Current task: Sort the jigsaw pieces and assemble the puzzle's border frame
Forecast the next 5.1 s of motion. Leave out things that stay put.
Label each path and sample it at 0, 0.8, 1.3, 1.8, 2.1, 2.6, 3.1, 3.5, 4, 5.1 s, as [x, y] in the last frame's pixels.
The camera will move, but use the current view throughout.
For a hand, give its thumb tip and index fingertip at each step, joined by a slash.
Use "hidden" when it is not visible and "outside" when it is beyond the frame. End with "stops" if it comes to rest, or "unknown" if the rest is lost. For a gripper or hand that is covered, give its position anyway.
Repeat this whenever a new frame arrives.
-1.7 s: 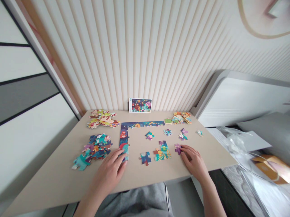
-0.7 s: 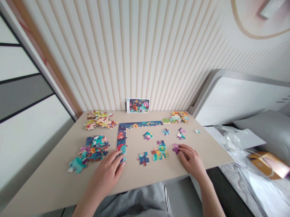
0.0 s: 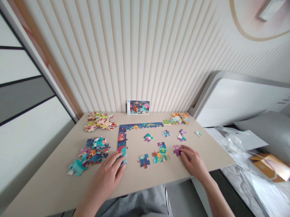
light blue leaf-pattern puzzle piece: [166, 133] [165, 135] [165, 136] [150, 148] [129, 157] [130, 157] [132, 158] stops
dark blue puzzle piece: [144, 161] [144, 161] [144, 161] [144, 161] [144, 161] [144, 162] [144, 162] [144, 164] [144, 167] [191, 146]
left hand: [123, 166]/[126, 158] [123, 165]/[126, 155] [121, 164]/[124, 154] [118, 163]/[123, 154] [119, 164]/[126, 157] [120, 164]/[127, 159] [124, 168]/[131, 161] stops
right hand: [183, 154]/[179, 150] [168, 138]/[167, 132] [167, 138]/[164, 132] [152, 151]/[148, 144] [133, 163]/[128, 159] [132, 163]/[126, 159] [146, 167]/[141, 156] [145, 171]/[139, 161] [147, 171]/[139, 163] [182, 133]/[185, 133]

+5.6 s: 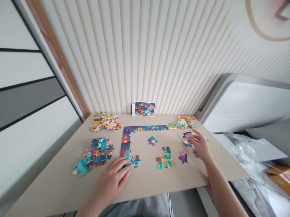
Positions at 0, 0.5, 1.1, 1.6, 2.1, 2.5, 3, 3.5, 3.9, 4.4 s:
pink and purple puzzle piece: [188, 136] [165, 135] [167, 138] [162, 134] [161, 135] [162, 134] [161, 134] stops
right hand: [189, 136]/[191, 131] [166, 133]/[167, 136] [169, 137]/[167, 134] [164, 131]/[160, 127] [162, 139]/[161, 132] [166, 135]/[163, 131] [161, 137]/[163, 133] [161, 135]/[161, 131] [162, 135]/[160, 132] [165, 134]/[162, 130]

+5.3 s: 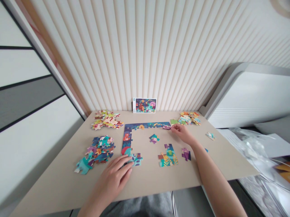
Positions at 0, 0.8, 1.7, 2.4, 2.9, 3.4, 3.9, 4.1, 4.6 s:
pink and purple puzzle piece: [167, 128] [167, 138] [170, 134] [179, 145] [181, 144] stops
dark purple puzzle piece: [186, 154] [186, 154] [186, 154] [186, 154] [187, 157] [168, 141] stops
right hand: [172, 129]/[172, 130] [168, 132]/[167, 134] [173, 130]/[171, 131] [184, 141]/[181, 138] [188, 163]/[187, 152] [168, 138]/[167, 134] [169, 139]/[167, 135] [169, 140]/[167, 135] [169, 143]/[165, 142]

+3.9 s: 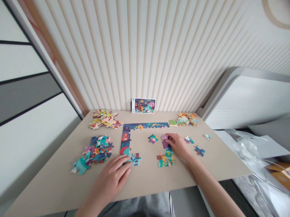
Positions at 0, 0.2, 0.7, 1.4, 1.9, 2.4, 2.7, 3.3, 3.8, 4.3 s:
pink and purple puzzle piece: [181, 144] [181, 144] [181, 144] [181, 144] [181, 144] [189, 147] [189, 145] [173, 136] stops
dark purple puzzle piece: [166, 141] [166, 142] [166, 143] [172, 144] [176, 147] stops
joined puzzle corner section with yellow leaves: [166, 159] [166, 159] [166, 159] [172, 162] [177, 162] stops
right hand: [167, 140]/[165, 135] [167, 140]/[166, 136] [167, 143]/[164, 142] [176, 155]/[171, 149] [190, 150]/[187, 146] [187, 150]/[188, 143] [190, 146]/[189, 142] [175, 133]/[173, 131] [175, 135]/[171, 132] [174, 140]/[169, 139]

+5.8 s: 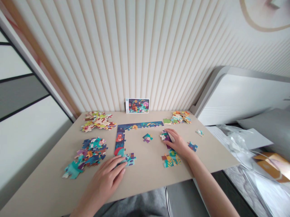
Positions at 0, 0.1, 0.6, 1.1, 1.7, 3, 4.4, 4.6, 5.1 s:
teal, white and purple puzzle piece: [164, 136] [164, 136] [164, 137] [165, 138] [165, 139] [176, 135] stops
joined puzzle corner section with yellow leaves: [171, 159] [171, 159] [171, 159] [171, 159] [171, 159] [168, 158] [167, 156] stops
right hand: [166, 140]/[164, 130] [167, 139]/[165, 130] [166, 141]/[163, 133] [166, 142]/[163, 134] [166, 144]/[163, 134] [171, 158]/[165, 153] [172, 154]/[167, 149] stops

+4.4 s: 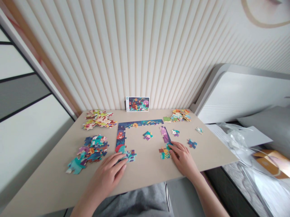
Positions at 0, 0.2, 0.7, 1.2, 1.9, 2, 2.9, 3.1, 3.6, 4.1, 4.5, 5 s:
left hand: [124, 166]/[129, 159] [124, 166]/[129, 159] [124, 166]/[129, 159] [124, 166]/[129, 159] [124, 166]/[129, 160] [124, 166]/[129, 159] [124, 166]/[129, 159] [124, 166]/[129, 159] [124, 174]/[127, 178] [124, 178]/[123, 186] stops

